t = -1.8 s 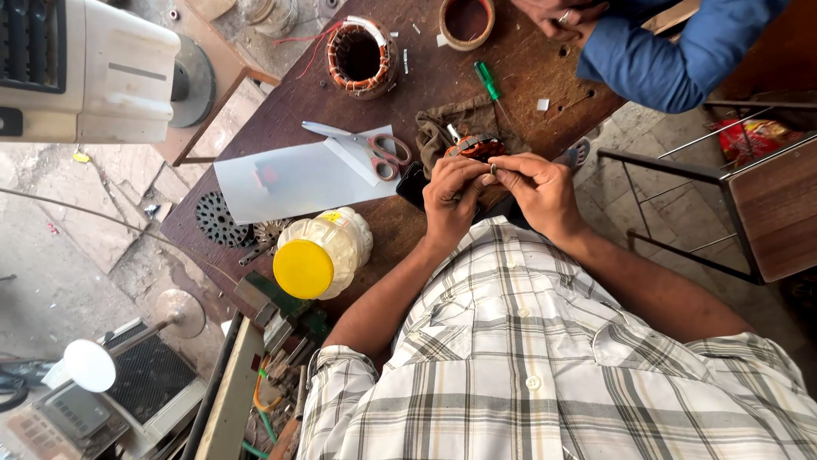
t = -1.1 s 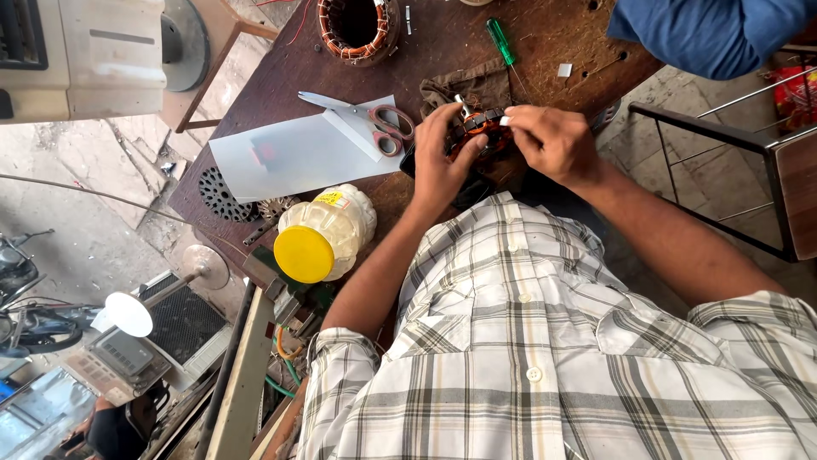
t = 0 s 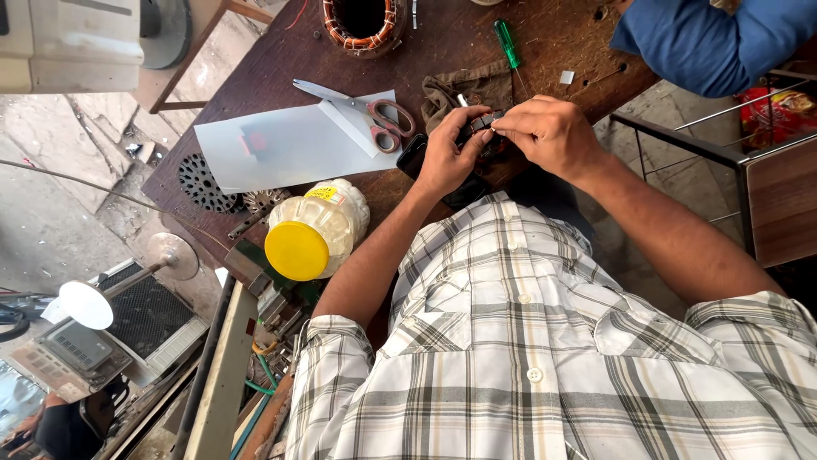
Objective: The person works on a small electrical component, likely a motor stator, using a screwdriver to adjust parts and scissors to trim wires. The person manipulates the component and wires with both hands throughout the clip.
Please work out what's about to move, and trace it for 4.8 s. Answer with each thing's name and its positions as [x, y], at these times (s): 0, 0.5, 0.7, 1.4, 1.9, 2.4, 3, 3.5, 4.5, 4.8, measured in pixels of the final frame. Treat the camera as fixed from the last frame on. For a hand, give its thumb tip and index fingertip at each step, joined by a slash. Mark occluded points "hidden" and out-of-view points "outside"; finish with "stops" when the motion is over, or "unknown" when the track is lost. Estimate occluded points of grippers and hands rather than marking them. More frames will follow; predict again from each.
orange-wound stator with shaft: [484, 129] [499, 143] [504, 142] [503, 144] [506, 119] [500, 116] [494, 112] [499, 114] [491, 115] [495, 119]
green-handled screwdriver: [513, 57] [513, 57] [513, 57] [513, 57] [522, 40] [585, 48] [559, 109] [581, 57] [504, 39] [504, 39]
small white insulation piece: [567, 77] [567, 77] [567, 77] [567, 77] [567, 77] [567, 77] [567, 77] [567, 69] [567, 57] [543, 81]
left hand: [492, 132]/[487, 111] [502, 157]/[499, 125] [503, 161]/[495, 133] [504, 156]/[494, 136] [501, 120]/[499, 97] [498, 125]/[493, 93] [505, 120]/[499, 92] [505, 128]/[505, 97] [495, 123]/[496, 96] [503, 119]/[486, 88]
right hand: [501, 132]/[495, 124] [509, 144]/[518, 113] [516, 155]/[523, 126] [515, 151]/[521, 128] [534, 72]/[542, 64] [524, 91]/[537, 74] [508, 104]/[519, 98] [525, 96]/[535, 89] [568, 57]/[564, 45] [550, 81]/[552, 73]

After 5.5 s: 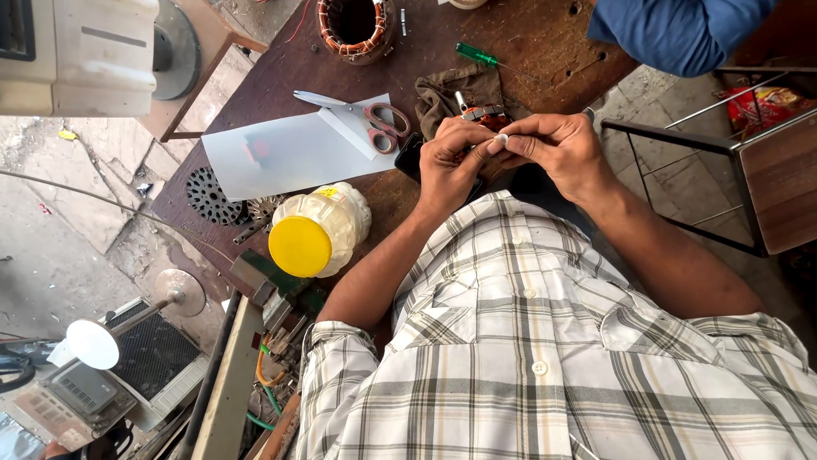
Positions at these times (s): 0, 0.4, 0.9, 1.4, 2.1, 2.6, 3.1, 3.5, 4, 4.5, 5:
orange-wound stator with shaft: [480, 123] [480, 123] [480, 123] [477, 133] [470, 123] [468, 119] [466, 120] [471, 119] [478, 144] [481, 155] [478, 154]
small white insulation piece: [500, 138] [510, 147] [503, 154] [506, 118] [477, 116] [476, 111] [471, 112] [480, 115] hidden hidden hidden
left hand: [498, 145]/[496, 141] [505, 156]/[504, 152] [502, 165]/[499, 156] [486, 142]/[450, 100] [471, 123]/[472, 109] [473, 121]/[473, 106] [475, 122]/[473, 106] [477, 121]/[476, 105] [481, 157]/[477, 130] [481, 175]/[471, 151] [481, 173]/[469, 150]
right hand: [513, 140]/[503, 134] [519, 147]/[510, 144] [512, 158]/[506, 145] [512, 118]/[514, 107] [489, 121]/[487, 115] [490, 120]/[484, 112] [483, 119]/[480, 111] [487, 117]/[487, 110] [487, 149]/[491, 115] [488, 172]/[491, 140] [489, 169]/[491, 137]

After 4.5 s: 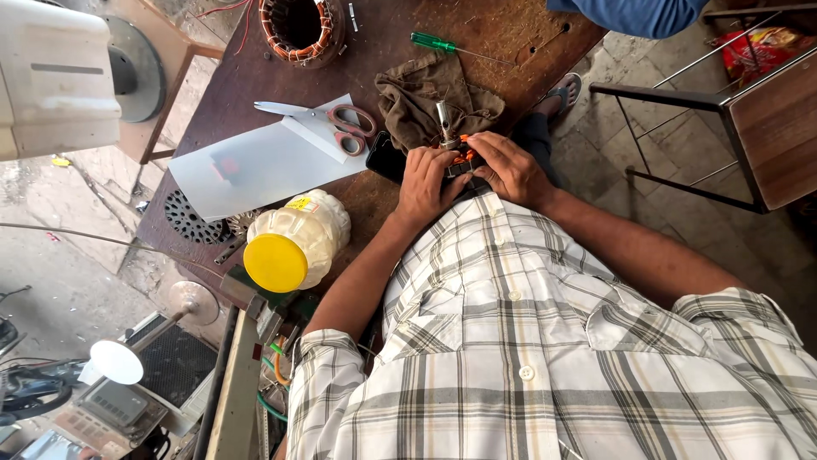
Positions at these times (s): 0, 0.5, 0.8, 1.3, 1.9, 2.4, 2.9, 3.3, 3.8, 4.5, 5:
orange-wound stator with shaft: [461, 156] [458, 155] [463, 152] [467, 142] [473, 149] [472, 148] [467, 146] [465, 147] [463, 151] [461, 132] [454, 130]
green-handled screwdriver: [447, 46] [447, 46] [447, 46] [447, 46] [557, 93] [521, 136] [522, 97] [509, 167] [492, 169] [513, 87] [494, 129]
left hand: [468, 175]/[453, 152] [468, 172]/[452, 151] [474, 166]/[457, 146] [472, 156]/[454, 131] [486, 171]/[472, 137] [486, 172]/[471, 141] [484, 167]/[471, 134] [482, 163]/[473, 132] [478, 162]/[472, 134] [471, 141]/[460, 115] [468, 134]/[459, 112]
right hand: [473, 171]/[472, 138] [474, 168]/[472, 136] [477, 159]/[476, 131] [497, 77]/[497, 76] [505, 127]/[513, 112] [485, 145]/[490, 137] [482, 132]/[488, 124] [482, 147]/[480, 144] [476, 148]/[470, 147] [476, 114]/[481, 112] [458, 123]/[466, 121]

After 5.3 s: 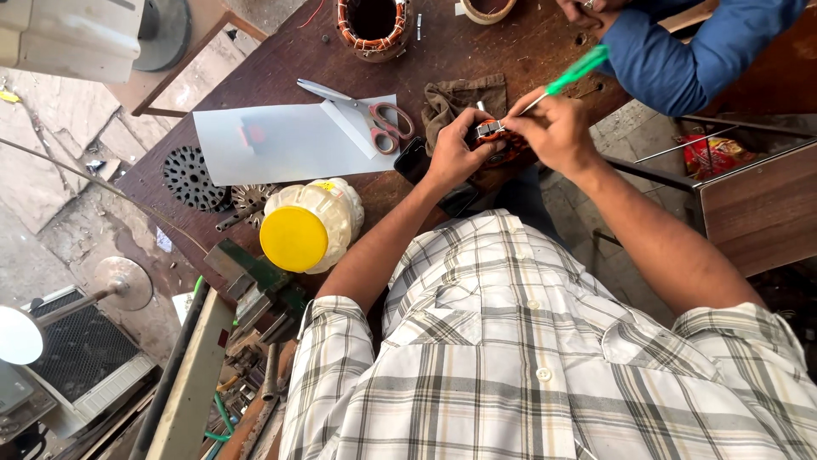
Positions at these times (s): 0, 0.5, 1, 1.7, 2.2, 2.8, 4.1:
orange-wound stator with shaft: [495, 135] [493, 138] [506, 173] [503, 175] [497, 178] [494, 142] [496, 153]
green-handled screwdriver: [560, 82] [563, 101] [598, 162] [586, 146] [548, 145] [529, 87] [529, 87]
left hand: [502, 147]/[493, 124] [503, 146]/[494, 122] [506, 193]/[511, 144] [508, 190]/[510, 149] [507, 190]/[504, 170] [491, 155]/[479, 128] [494, 174]/[490, 144]
right hand: [511, 120]/[515, 114] [510, 126]/[515, 121] [534, 172]/[539, 167] [523, 164]/[529, 160] [508, 165]/[515, 163] [530, 123]/[530, 114] [507, 167]/[509, 138]

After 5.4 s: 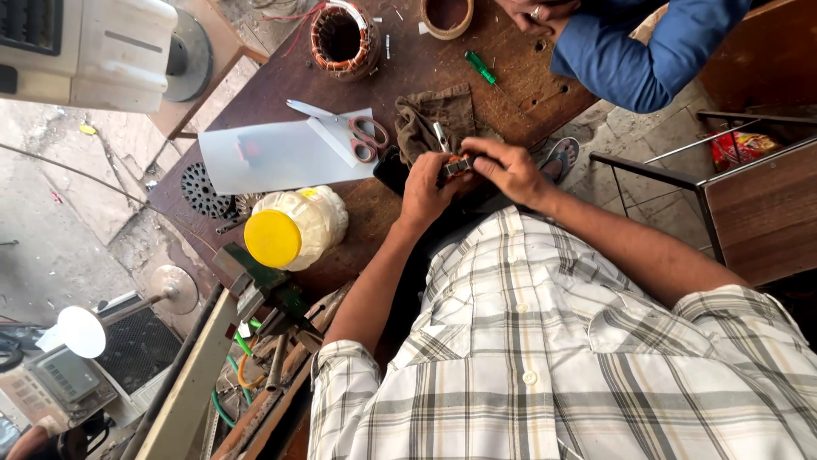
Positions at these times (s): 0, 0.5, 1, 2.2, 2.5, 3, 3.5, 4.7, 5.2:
orange-wound stator with shaft: [460, 167] [463, 163] [484, 187] [580, 180] [567, 171] [488, 125] [463, 93] stops
brown tape roll: [447, 13] [447, 13] [447, 13] [468, 119] [455, 103] hidden hidden hidden hidden
left hand: [470, 178]/[451, 157] [468, 182]/[447, 164] [483, 221]/[460, 179] [451, 151]/[459, 133] [436, 145]/[446, 123] [448, 166]/[436, 145] [422, 169]/[405, 151] [456, 222]/[449, 197] [462, 279]/[463, 256]
right hand: [476, 163]/[467, 140] [495, 165]/[491, 137] [465, 144]/[462, 148] [612, 146]/[604, 150] [591, 136]/[586, 140] [483, 129]/[483, 115] [552, 86]/[550, 69] [604, 212]/[615, 199] [661, 152]/[656, 120]

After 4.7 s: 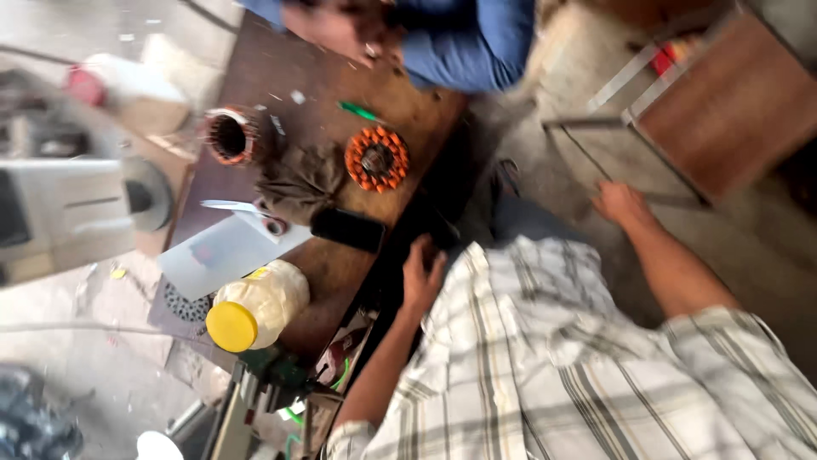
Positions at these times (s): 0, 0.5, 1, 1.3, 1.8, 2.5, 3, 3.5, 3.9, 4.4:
wooden stool with metal frame: [715, 109] [715, 109] [716, 144] [712, 173] [649, 200] hidden hidden hidden hidden hidden
left hand: [441, 256]/[428, 236] [471, 305]/[466, 282] [458, 327]/[464, 301] [446, 324]/[454, 297] [443, 314]/[449, 289] [460, 310]/[463, 291] [448, 283]/[454, 277] [457, 278]/[464, 281] [382, 253]/[367, 264] [341, 225]/[327, 232]
right hand: [585, 198]/[592, 181] [619, 123]/[603, 95] [654, 162]/[641, 143] [614, 197]/[610, 194] [566, 224]/[558, 212] [551, 190]/[530, 188] [488, 167]/[485, 160] [493, 169]/[484, 161] [503, 185]/[491, 183] [484, 182]/[472, 184]

